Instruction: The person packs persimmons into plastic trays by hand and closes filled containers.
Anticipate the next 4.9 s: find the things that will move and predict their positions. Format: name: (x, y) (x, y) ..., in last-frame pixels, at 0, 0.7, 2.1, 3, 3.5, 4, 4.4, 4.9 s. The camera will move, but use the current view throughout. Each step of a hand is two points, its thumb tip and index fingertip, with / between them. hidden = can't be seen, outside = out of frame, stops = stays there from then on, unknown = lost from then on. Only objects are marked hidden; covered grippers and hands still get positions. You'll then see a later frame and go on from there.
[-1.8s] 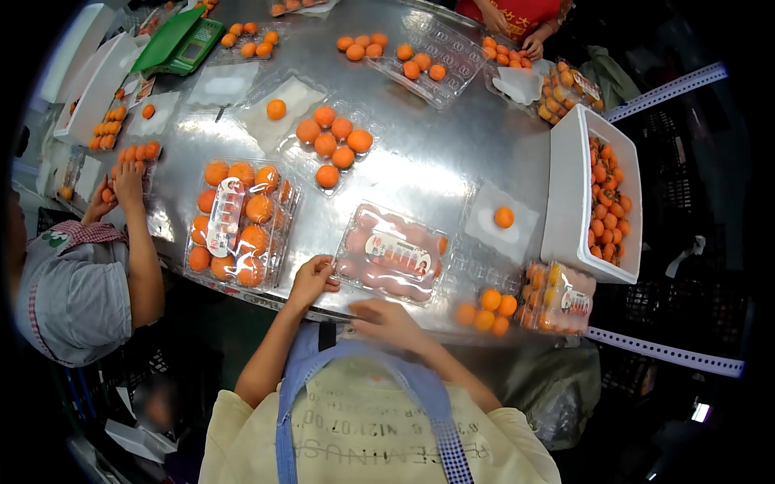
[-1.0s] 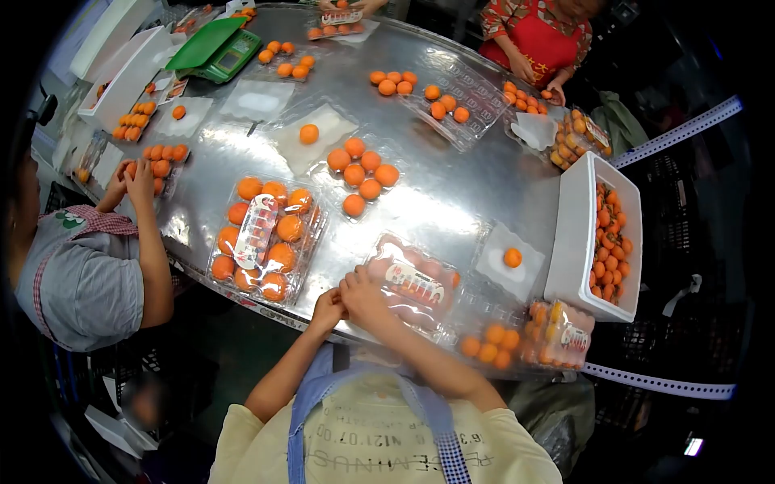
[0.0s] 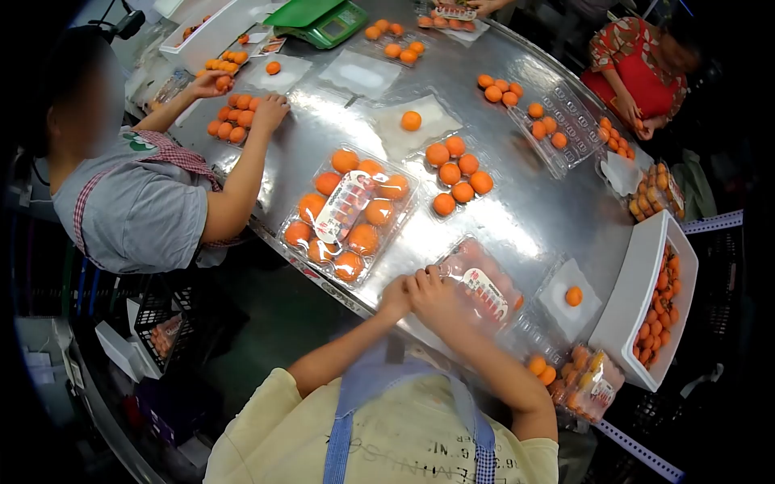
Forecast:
clear plastic clamshell container: (478, 287) (475, 288) (469, 285) (471, 283) (473, 286) (493, 272) (486, 275) (480, 280)
thin white foam sheet: (478, 288) (474, 289) (466, 286) (470, 283) (470, 285) (476, 283) (465, 298) (465, 298)
left hand: (420, 289)/(414, 285) (444, 317)/(442, 318) (441, 312)/(439, 313) (452, 319)/(451, 322) (446, 318)/(444, 323) (455, 330)/(459, 327) (428, 277)/(426, 261) (427, 274)/(415, 252)
right hand: (416, 297)/(415, 283) (463, 335)/(477, 314) (509, 311)/(512, 297) (486, 336)/(492, 323) (549, 309)/(554, 300) (574, 249)/(574, 247) (556, 246)/(553, 250) (536, 270)/(547, 267)

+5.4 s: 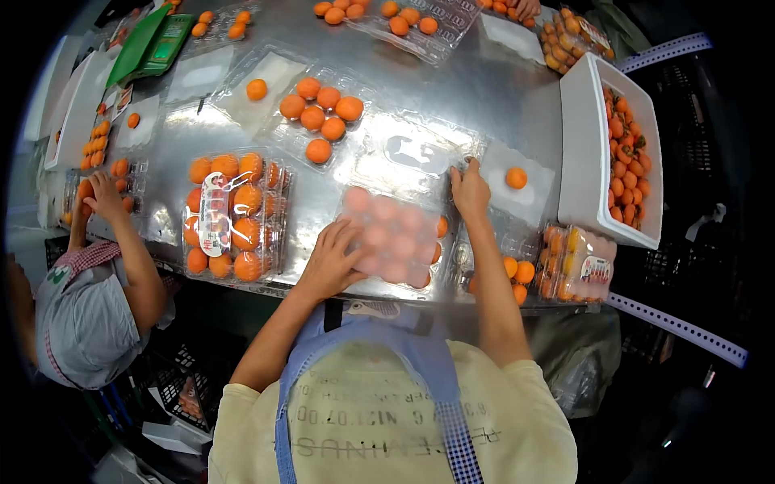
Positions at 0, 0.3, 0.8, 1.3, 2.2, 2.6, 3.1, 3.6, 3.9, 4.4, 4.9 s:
thin white foam sheet: (390, 237) (394, 231) (426, 163) (410, 158) stops
left hand: (364, 275)/(371, 246) (370, 247)/(374, 235) (426, 132)/(423, 127) (379, 154)/(380, 137) (340, 256)/(334, 245) (360, 240)/(347, 214) (393, 199)/(381, 176) (398, 194)/(387, 176) (399, 200)/(390, 182) stops
right hand: (452, 169)/(469, 161) (454, 170)/(468, 162) (459, 168)/(471, 162) (450, 172)/(468, 165) (446, 169)/(471, 153) (448, 176)/(466, 152) (475, 228)/(480, 214) (437, 278)/(441, 265) (439, 229)/(442, 211) (479, 208)/(480, 196) (408, 268)/(423, 242)

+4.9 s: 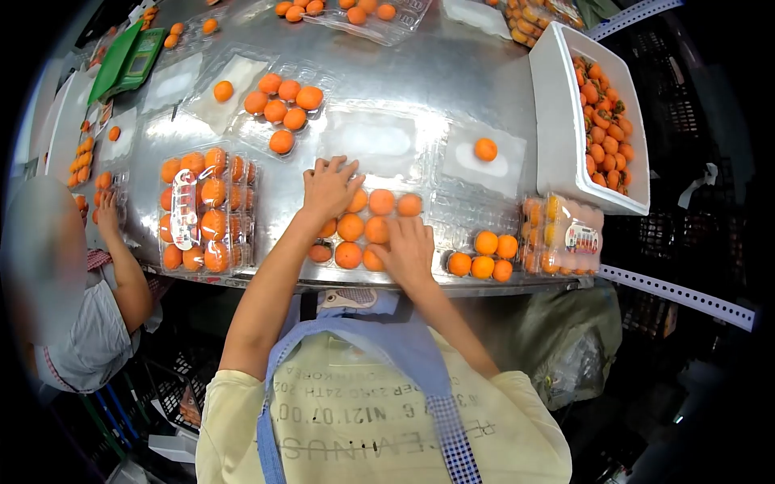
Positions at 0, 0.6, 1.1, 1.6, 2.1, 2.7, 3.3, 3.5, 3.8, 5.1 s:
orange persimmon: (378, 230) (379, 231) (380, 233) (384, 224) (381, 142) stops
orange persimmon: (348, 255) (348, 255) (348, 255) (348, 255) (348, 255) (348, 255) (348, 255) (348, 255) (348, 255) (377, 238)
left hand: (360, 180)/(355, 165) (360, 180)/(355, 165) (359, 180)/(354, 164) (358, 180)/(353, 165) (319, 181)/(319, 164) (301, 242)/(302, 236) (299, 240)/(296, 224) (321, 239)/(317, 212) (320, 237)/(319, 211) (334, 235)/(332, 218)
right hand: (375, 248)/(387, 219) (375, 245)/(384, 218) (377, 243)/(381, 219) (376, 234)/(386, 208) (389, 140)/(393, 123) (542, 480)/outside (526, 480)/outside (538, 394)/(474, 405) (410, 286)/(397, 264) (376, 253)/(372, 224)

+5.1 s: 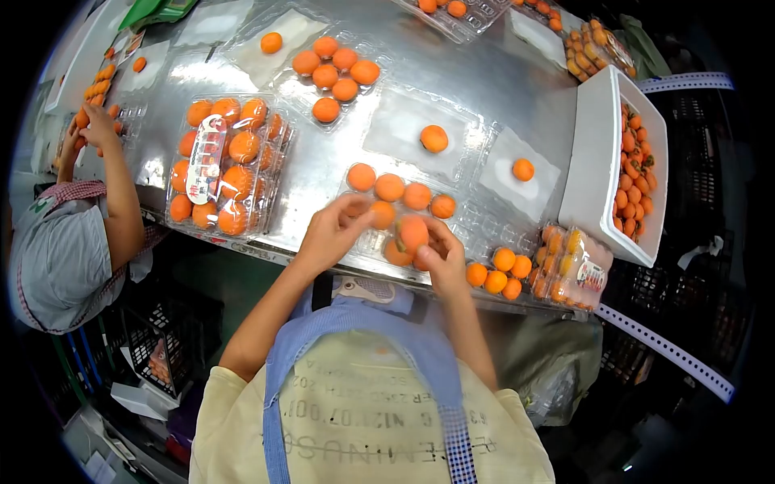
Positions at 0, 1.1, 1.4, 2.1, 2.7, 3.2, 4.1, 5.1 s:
orange persimmon: (412, 234) (410, 225) (392, 220) hidden hidden hidden hidden hidden
orange persimmon: (352, 206) (352, 206) (352, 206) (352, 206) (356, 212) (362, 225) hidden hidden
orange persimmon: (435, 232) (435, 232) (435, 232) (435, 232) (435, 232) (435, 232) (435, 232) (639, 200)
left hand: (372, 222)/(372, 204) (377, 226)/(380, 199) (415, 267)/(422, 220) (329, 222)/(329, 202) (341, 229)/(338, 191) (366, 244)/(364, 199) (347, 240)/(348, 216) (352, 246)/(359, 228)
right hand: (415, 250)/(413, 220) (433, 233)/(408, 205) (416, 231)/(398, 213) (393, 230)/(400, 204) (361, 211)/(357, 201) (369, 230)/(370, 196) (471, 228)/(481, 204) (632, 219)/(627, 198)

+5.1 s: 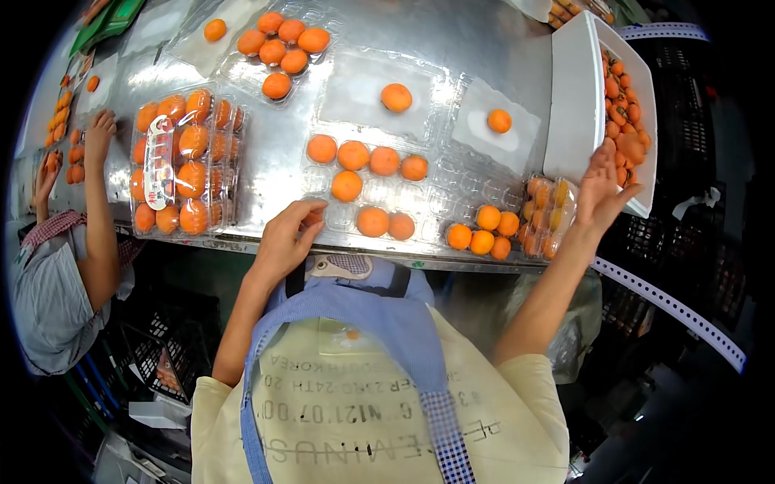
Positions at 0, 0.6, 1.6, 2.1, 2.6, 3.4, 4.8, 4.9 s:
orange persimmon: (372, 221) (371, 222) (394, 216) (384, 217) (367, 219) (334, 225) (477, 212) (474, 211)
left hand: (318, 225)/(323, 204) (315, 224)/(318, 204) (359, 233)/(364, 211) (362, 225)/(360, 221) (350, 224)/(361, 199) (314, 187)/(351, 204) (344, 213)/(347, 193) (345, 214)/(348, 196)
right hand: (625, 168)/(617, 146) (374, 238)/(373, 206) (416, 202)/(385, 192) (391, 231)/(378, 192) (354, 251)/(377, 189) (337, 256)/(346, 202) (477, 225)/(490, 202) (476, 225)/(487, 202)

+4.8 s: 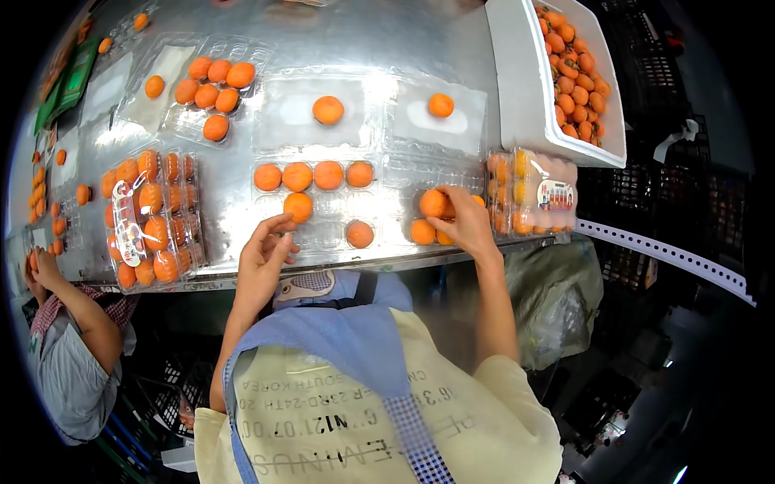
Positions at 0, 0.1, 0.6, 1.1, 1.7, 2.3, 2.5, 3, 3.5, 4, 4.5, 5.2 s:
orange persimmon: (432, 203) (429, 203) (425, 203) (425, 206) (433, 216) (446, 224) (455, 227) (455, 228) hidden hidden hidden hidden
orange persimmon: (358, 234) (358, 234) (358, 234) (358, 234) (358, 234) (358, 234) (358, 234) (358, 234) (358, 234) (359, 237) (394, 213) hidden
left hand: (289, 237)/(290, 216) (289, 238)/(291, 219) (291, 241)/(296, 226) (318, 246)/(322, 231) (424, 243)/(417, 205) (452, 246)/(439, 207) (452, 248)/(450, 215) (444, 247)/(455, 226) (327, 233)/(300, 213) (298, 251)/(285, 238) (275, 248)/(270, 235) (212, 244)/(208, 233)
right hand: (433, 217)/(443, 190) (432, 217)/(439, 192) (428, 215)/(431, 193) (428, 216)/(435, 196) (440, 232)/(433, 204) (453, 240)/(452, 205) (460, 245)/(461, 201) (460, 245)/(452, 205) (602, 139)/(592, 123) (368, 247)/(358, 231) (394, 224)/(388, 201) (349, 229)/(347, 215)

